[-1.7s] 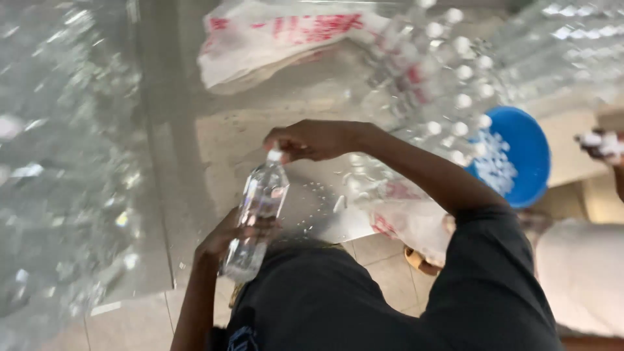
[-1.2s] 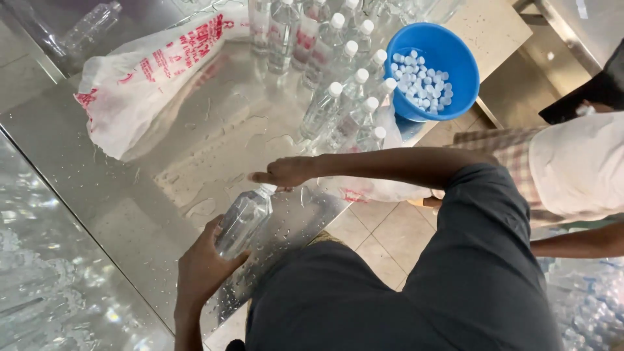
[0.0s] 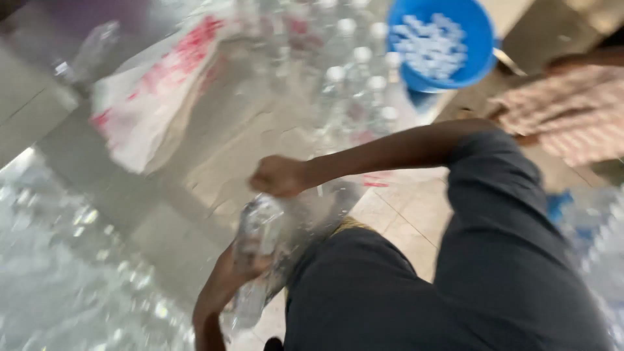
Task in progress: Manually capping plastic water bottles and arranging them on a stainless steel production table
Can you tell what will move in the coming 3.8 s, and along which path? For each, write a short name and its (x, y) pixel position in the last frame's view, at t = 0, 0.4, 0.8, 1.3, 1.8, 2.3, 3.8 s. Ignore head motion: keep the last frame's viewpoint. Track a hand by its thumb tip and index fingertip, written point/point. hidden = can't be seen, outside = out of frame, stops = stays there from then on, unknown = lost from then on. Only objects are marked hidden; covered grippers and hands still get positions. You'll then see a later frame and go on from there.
clear water bottle with white cap: (255, 255) (250, 218) (101, 232) outside hidden hidden hidden
clear water bottle with white cap: hidden hidden hidden hidden (278, 20) (274, 92) (245, 227)
left hand: (264, 266)/(255, 235) (261, 234)/(224, 210) (149, 234)/(87, 251) (175, 250)/(152, 252) (189, 250)/(174, 247) (247, 199)/(226, 181) (254, 243)/(244, 213)
right hand: (252, 188)/(267, 187) (255, 165)/(271, 163) (63, 228)/(74, 211) outside outside (252, 58)/(252, 46) (213, 181)/(208, 176)

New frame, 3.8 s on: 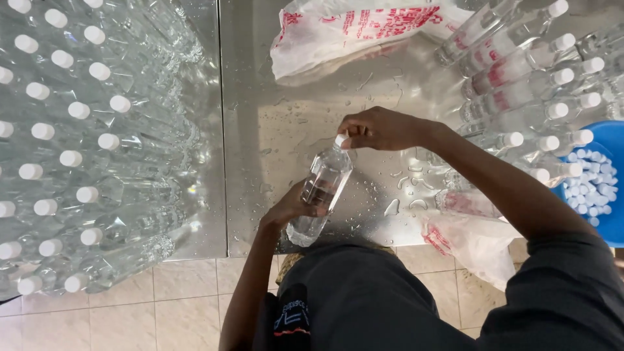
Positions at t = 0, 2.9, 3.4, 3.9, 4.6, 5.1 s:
clear water bottle with white cap: (473, 32) (473, 32) (383, 126) (312, 199) (314, 208) (324, 214)
left hand: (322, 212)/(326, 182) (314, 206)/(298, 186) (343, 208)/(334, 150) (305, 199)/(310, 195) (298, 235)/(311, 208) (298, 255)/(317, 224)

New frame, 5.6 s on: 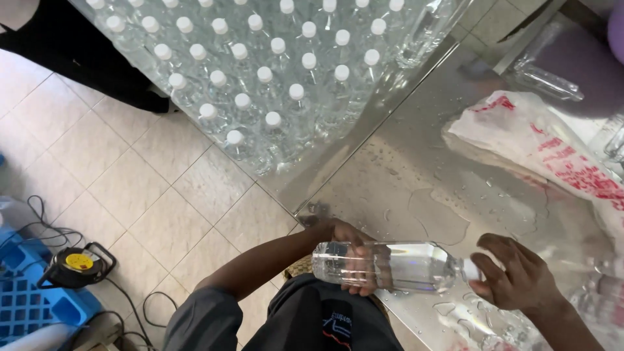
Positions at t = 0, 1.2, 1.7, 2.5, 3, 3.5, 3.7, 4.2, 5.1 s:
clear water bottle with white cap: (392, 267) (326, 153) hidden hidden hidden hidden hidden hidden hidden
clear water bottle with white cap: hidden hidden outside outside (460, 307) (454, 299) (453, 305) (422, 297) (378, 236)
left hand: (366, 254)/(386, 258) (318, 153)/(326, 149) (352, 208)/(355, 207) outside/(507, 337) (481, 310)/(467, 300) (468, 306)/(464, 290) (449, 302)/(450, 285) (427, 309)/(428, 288) (377, 254)/(372, 214)
right hand: (476, 291)/(477, 258) (348, 141)/(356, 120) outside outside outside (527, 299)/(526, 281) (528, 276)/(521, 255) (484, 281)/(490, 275) (453, 236)/(448, 272)

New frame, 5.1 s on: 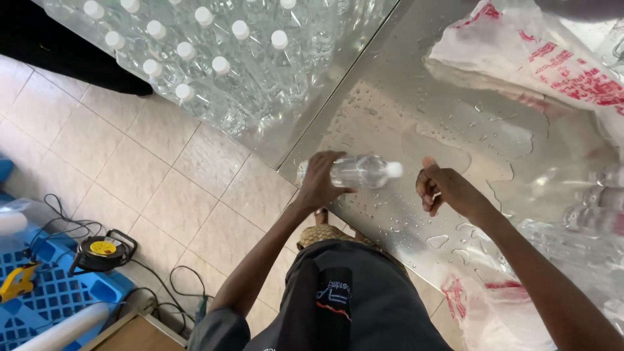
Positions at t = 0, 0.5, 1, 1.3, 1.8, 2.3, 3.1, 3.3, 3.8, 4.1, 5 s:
clear water bottle with white cap: (351, 173) (264, 96) stops
clear water bottle with white cap: (561, 277) (561, 277) (561, 277) (561, 277) (493, 256) (383, 195) (401, 202) (403, 209) (384, 228) (378, 242) (354, 129)
left hand: (356, 192)/(346, 152) (292, 101)/(247, 107) (267, 126)/(261, 122) (377, 163)/(359, 145) (455, 271)/(494, 229) (401, 196)/(399, 190) (421, 208)/(425, 198) (420, 227)/(427, 207) (388, 241)/(408, 224) (369, 247)/(392, 256) (355, 158)/(342, 115)
right hand: (425, 160)/(423, 197) (499, 222)/(494, 230) outside (597, 288)/(620, 298) (532, 280)/(549, 272) (485, 189)/(477, 185) (469, 182)/(470, 169) (474, 175)/(470, 155) (456, 202)/(465, 206) (451, 234)/(455, 226) (402, 121)/(399, 125)

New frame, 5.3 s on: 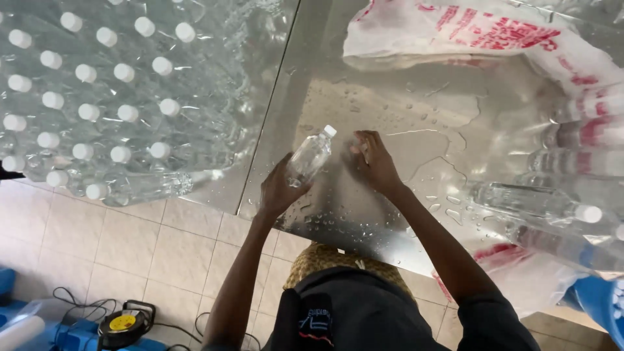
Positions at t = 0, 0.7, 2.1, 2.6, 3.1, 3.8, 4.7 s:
clear water bottle with white cap: (308, 159) (355, 226) hidden hidden hidden hidden hidden
clear water bottle with white cap: (528, 202) (528, 202) (528, 202) (470, 195) (357, 193) (330, 201) (329, 234)
left hand: (309, 182)/(290, 151) (366, 242)/(373, 212) (280, 188)/(278, 167) (386, 215)/(392, 183) (366, 201)/(366, 190) (334, 209)/(345, 198) (310, 237)/(329, 249)
right hand: (355, 146)/(355, 134) (419, 194)/(423, 204) (458, 127)/(472, 118) (496, 202)/(519, 207) (444, 167)/(449, 156) (372, 153)/(363, 132) (388, 192)/(402, 204)

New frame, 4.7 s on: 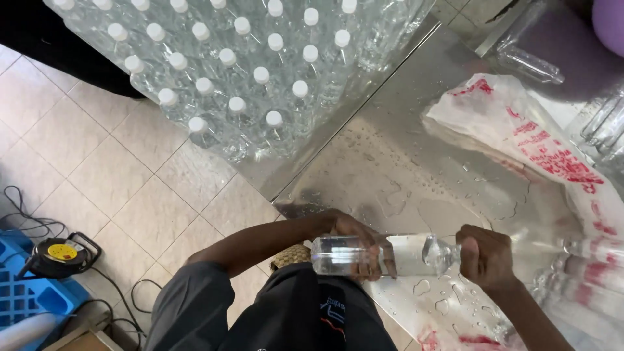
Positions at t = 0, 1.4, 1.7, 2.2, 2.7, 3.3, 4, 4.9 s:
clear water bottle with white cap: outside outside outside (490, 300) (379, 224) (389, 233) (383, 264) (321, 204)
left hand: (377, 251)/(384, 269) (369, 231)/(368, 206) (405, 252)/(407, 230) (434, 302)/(465, 262) (385, 220)/(380, 221) (391, 238)/(391, 233) (379, 268)/(393, 271) (323, 221)/(315, 182)
right hand: (466, 243)/(465, 258) (569, 286)/(588, 290) (598, 348)/outside (505, 307)/(517, 301) (442, 241)/(441, 234) (441, 220)/(445, 201) (460, 256)/(465, 268) (330, 198)/(338, 188)

